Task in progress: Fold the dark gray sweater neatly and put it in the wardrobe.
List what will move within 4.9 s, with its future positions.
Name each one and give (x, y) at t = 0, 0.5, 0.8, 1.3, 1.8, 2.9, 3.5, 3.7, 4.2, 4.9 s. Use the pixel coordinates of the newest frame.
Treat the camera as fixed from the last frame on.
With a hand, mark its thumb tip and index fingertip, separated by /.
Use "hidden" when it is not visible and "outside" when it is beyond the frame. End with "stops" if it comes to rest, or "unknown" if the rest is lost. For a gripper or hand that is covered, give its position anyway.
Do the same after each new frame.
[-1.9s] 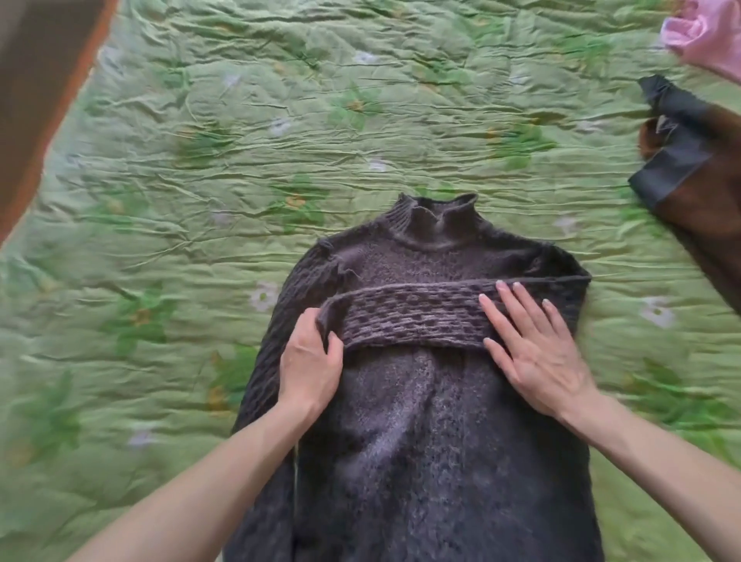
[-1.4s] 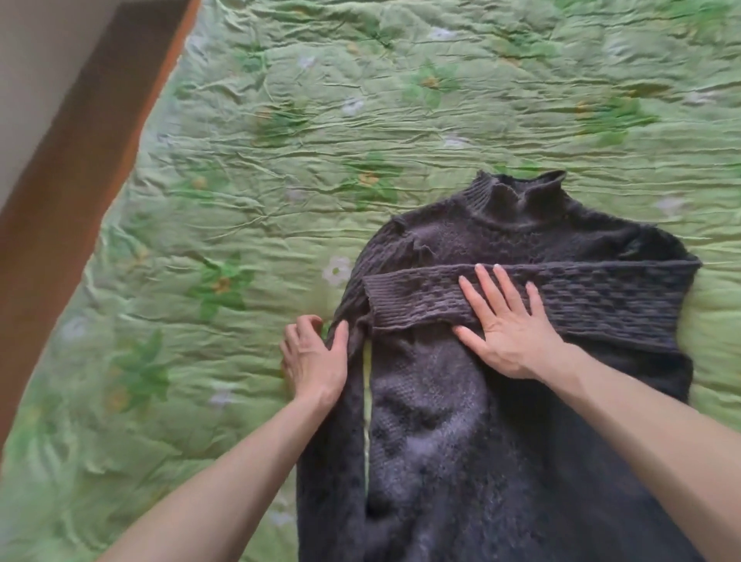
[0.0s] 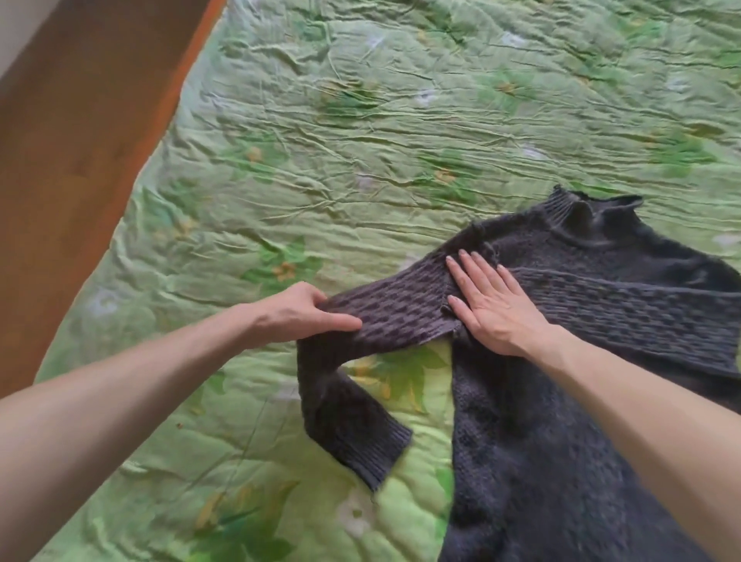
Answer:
dark gray knit sweater: (585, 411) (565, 407) (553, 408) (521, 391) (513, 406) (601, 415) (591, 408) (593, 404) (598, 384) (607, 393)
left hand: (366, 321)/(333, 338) (253, 325)/(219, 328) (231, 310)/(202, 332) (182, 379)/(172, 387) (210, 313)/(215, 327) (461, 269)/(465, 249) (509, 271)/(491, 252) (516, 296)/(508, 256) (527, 263)/(499, 231) (522, 257)/(539, 255)
right hand: (452, 298)/(453, 256) (446, 296)/(450, 257) (448, 292)/(452, 256) (310, 333)/(318, 289) (274, 378)/(278, 303) (713, 323)/(719, 318) (730, 326)/(730, 328) (717, 311)/(724, 285) (675, 298)/(685, 274) (692, 297)/(690, 280)

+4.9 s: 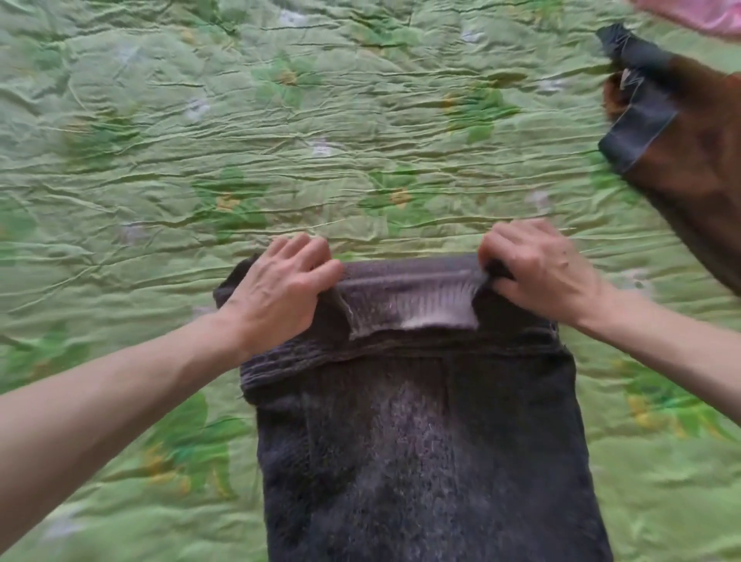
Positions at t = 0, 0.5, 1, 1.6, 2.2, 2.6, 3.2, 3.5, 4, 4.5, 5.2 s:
dark gray knit sweater: (417, 417) (421, 426) (422, 427) (422, 433) (429, 455) (432, 526) (433, 527) (443, 534) outside outside outside
left hand: (300, 286)/(320, 277) (341, 286)/(331, 282) (281, 310)/(295, 288) (347, 307)/(313, 274) (388, 373)/(363, 309) (392, 558)/(395, 492) outside outside outside outside outside
right hand: (498, 276)/(489, 260) (488, 264)/(504, 270) (524, 281)/(527, 269) (488, 261)/(495, 229) (459, 359)/(469, 303) (523, 549)/(509, 492) outside/(572, 558) outside outside outside outside

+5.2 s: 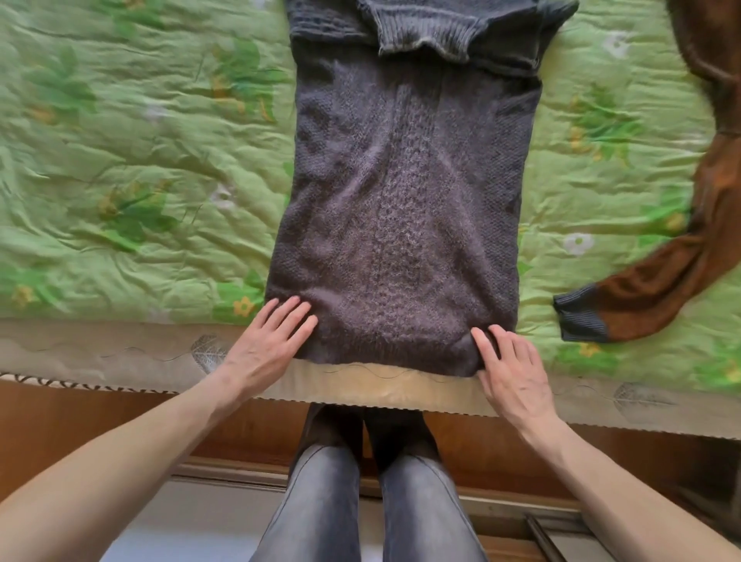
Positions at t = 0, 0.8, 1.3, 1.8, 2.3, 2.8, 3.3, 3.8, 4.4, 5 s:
dark gray knit sweater: (408, 185) (406, 144) (409, 108) (412, 116) (408, 111) (410, 115) (411, 106) (416, 143) (431, 64) (427, 60)
left hand: (279, 340)/(306, 319) (280, 204)/(284, 200) (286, 67)/(288, 81) (297, 50)/(291, 66) (340, 96)/(336, 55) (330, 215)/(346, 164) (295, 181)/(331, 164) (275, 183)/(323, 173) outside (391, 30)/outside
right hand: (489, 367)/(482, 330) (543, 233)/(543, 224) (575, 95)/(572, 107) (545, 88)/(554, 95) (483, 125)/(501, 93) (473, 220)/(490, 177) (509, 218)/(494, 178) (553, 243)/(530, 222) (604, 32)/(595, 48) (503, 35)/(509, 20)

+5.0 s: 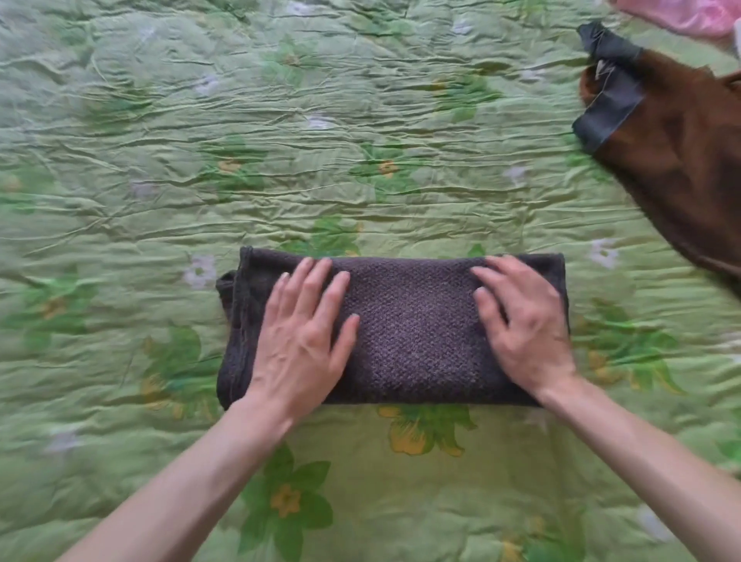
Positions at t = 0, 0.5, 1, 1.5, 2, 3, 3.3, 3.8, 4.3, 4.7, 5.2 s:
dark gray knit sweater: (399, 329) (399, 329) (403, 330) (406, 332) (348, 337) (294, 330) (293, 326) (298, 331) (401, 496) hidden hidden
left hand: (350, 312)/(337, 271) (304, 299)/(272, 265) (255, 265)/(238, 280) (244, 270)/(229, 254) (331, 315)/(344, 302) (284, 326)/(254, 276) (282, 319)/(255, 267) (261, 303)/(276, 313) (241, 471)/(259, 337) unknown
right hand: (483, 290)/(483, 266) (497, 300)/(516, 261) (525, 316)/(537, 309) (524, 306)/(534, 296) (390, 297)/(429, 282) (302, 321)/(315, 271) (299, 311)/(314, 259) (321, 315)/(353, 291) (623, 548)/(554, 382) unknown

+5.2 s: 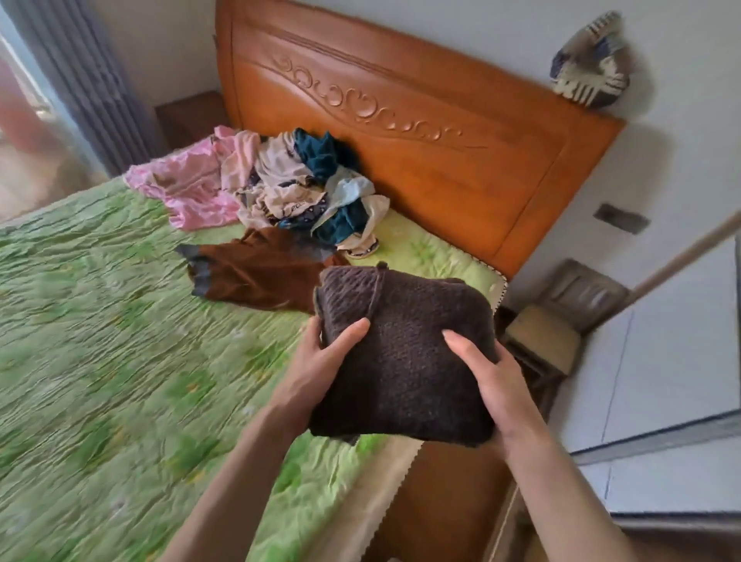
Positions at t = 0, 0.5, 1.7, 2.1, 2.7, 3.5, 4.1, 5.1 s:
dark gray knit sweater: (403, 353) (612, 383) outside outside hidden hidden hidden hidden
left hand: (367, 324)/(351, 309) (587, 332)/(557, 312) outside outside unknown
right hand: (450, 334)/(450, 320) (739, 403)/(666, 383) outside unknown

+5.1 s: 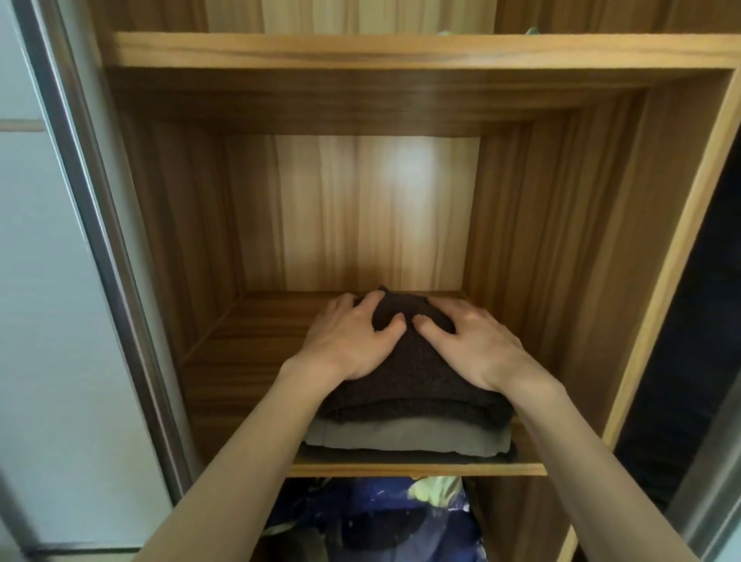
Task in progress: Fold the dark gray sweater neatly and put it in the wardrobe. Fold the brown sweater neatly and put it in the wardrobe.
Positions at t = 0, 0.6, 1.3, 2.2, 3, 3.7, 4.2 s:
left hand: (405, 312)/(383, 288) (312, 413)/(266, 368) unknown
right hand: (413, 311)/(424, 295) (395, 380)/(382, 324) outside unknown

